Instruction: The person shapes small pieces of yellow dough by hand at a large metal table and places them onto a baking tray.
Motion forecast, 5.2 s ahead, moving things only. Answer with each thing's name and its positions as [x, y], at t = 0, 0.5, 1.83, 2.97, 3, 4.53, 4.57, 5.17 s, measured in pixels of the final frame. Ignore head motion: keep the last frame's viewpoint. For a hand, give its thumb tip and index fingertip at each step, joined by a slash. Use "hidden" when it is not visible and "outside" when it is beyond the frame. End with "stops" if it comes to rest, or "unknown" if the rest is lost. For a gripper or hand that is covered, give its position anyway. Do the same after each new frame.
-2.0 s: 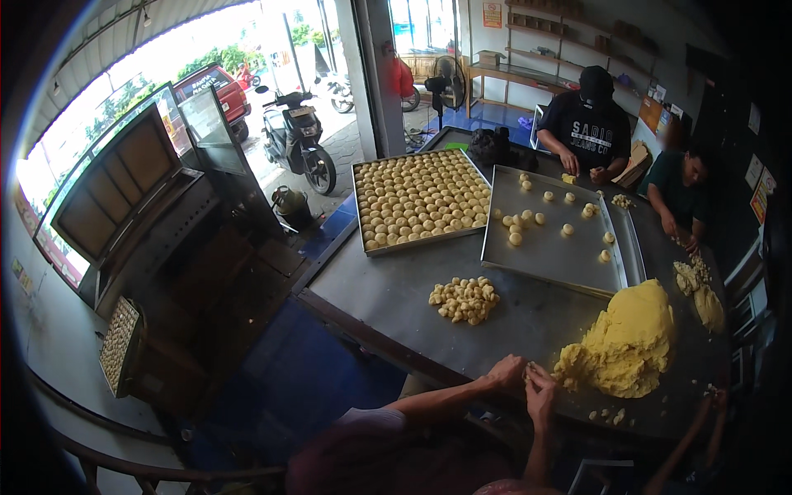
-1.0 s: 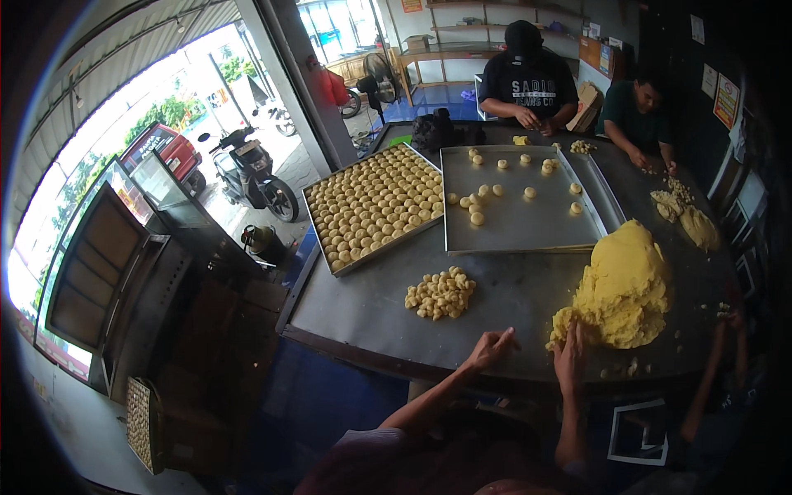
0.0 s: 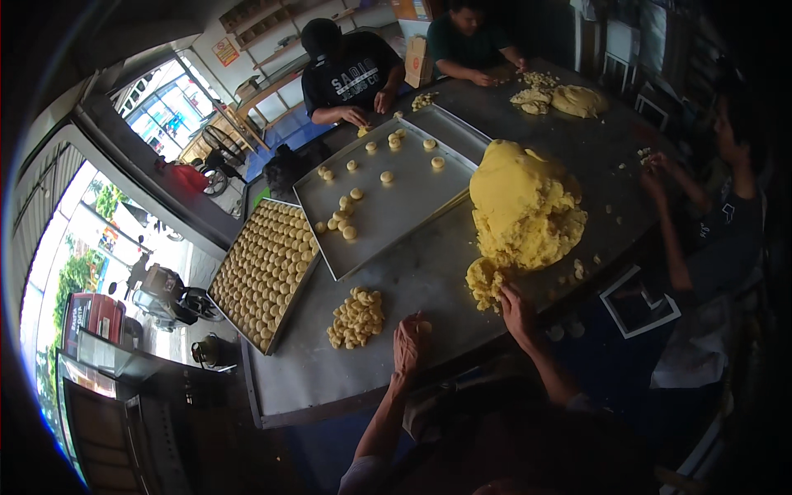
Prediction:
small yellow dough ball: [421, 327] [424, 325] hidden hidden hidden [422, 306] [424, 305] [433, 300]
left hand: [423, 323]/[419, 315] [423, 310]/[418, 303] [378, 302]/[377, 290] [338, 304]/[336, 300] [339, 301]/[336, 299] [433, 298]/[421, 286] [436, 299]/[424, 286] [422, 307]/[412, 299]
right hand: [503, 296]/[503, 283] [502, 298]/[502, 287] [491, 296]/[495, 270] [485, 278]/[485, 262] [487, 285]/[485, 266] [504, 298]/[501, 291] [506, 299]/[502, 293] [511, 326]/[501, 311]

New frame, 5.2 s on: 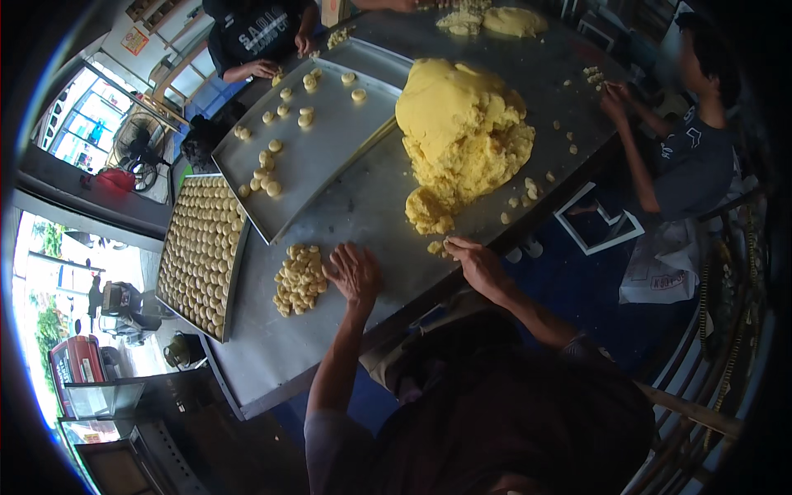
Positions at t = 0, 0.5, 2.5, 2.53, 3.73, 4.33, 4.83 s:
small yellow dough ball: [374, 243] [381, 237] [358, 280] [361, 279] hidden hidden hidden
left hand: [365, 253]/[352, 246] [374, 232]/[373, 231] [340, 269]/[363, 273] [347, 268]/[366, 272] [373, 281]/[368, 266] [337, 260]/[332, 245] [366, 268]/[363, 265]
right hand: [465, 258]/[451, 243] [474, 236]/[465, 216] [448, 249]/[432, 238] [450, 246]/[434, 234] [457, 233]/[454, 217] [468, 229]/[460, 210] [464, 218]/[458, 207]

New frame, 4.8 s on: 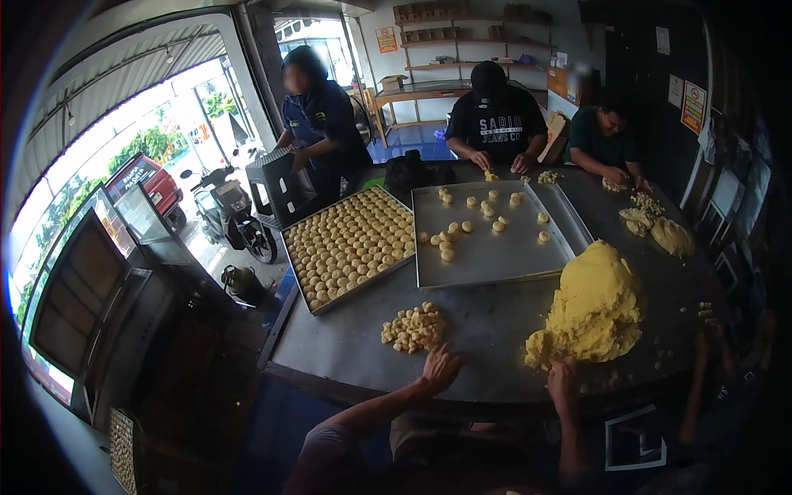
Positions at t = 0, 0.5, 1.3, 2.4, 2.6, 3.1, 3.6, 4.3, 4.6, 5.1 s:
small yellow dough ball: hidden hidden hidden [496, 370] [495, 372] [495, 375] [485, 369] [464, 364] [463, 366] [472, 315]
left hand: [464, 359]/[463, 356] [489, 346]/[485, 326] [472, 363]/[467, 353] [496, 375]/[494, 365] [497, 376]/[494, 366] [501, 380]/[499, 370] [495, 358]/[492, 370] [474, 363]/[477, 356] [479, 337]/[473, 337] [468, 329]/[470, 317]
right hand: [553, 373]/[554, 362] [557, 379]/[557, 366] [539, 392]/[532, 377] [500, 374]/[495, 361] [496, 375]/[493, 367] [502, 369]/[505, 355] [534, 357]/[548, 331] [547, 380]/[550, 373] [549, 369]/[554, 353] [556, 365]/[564, 341]

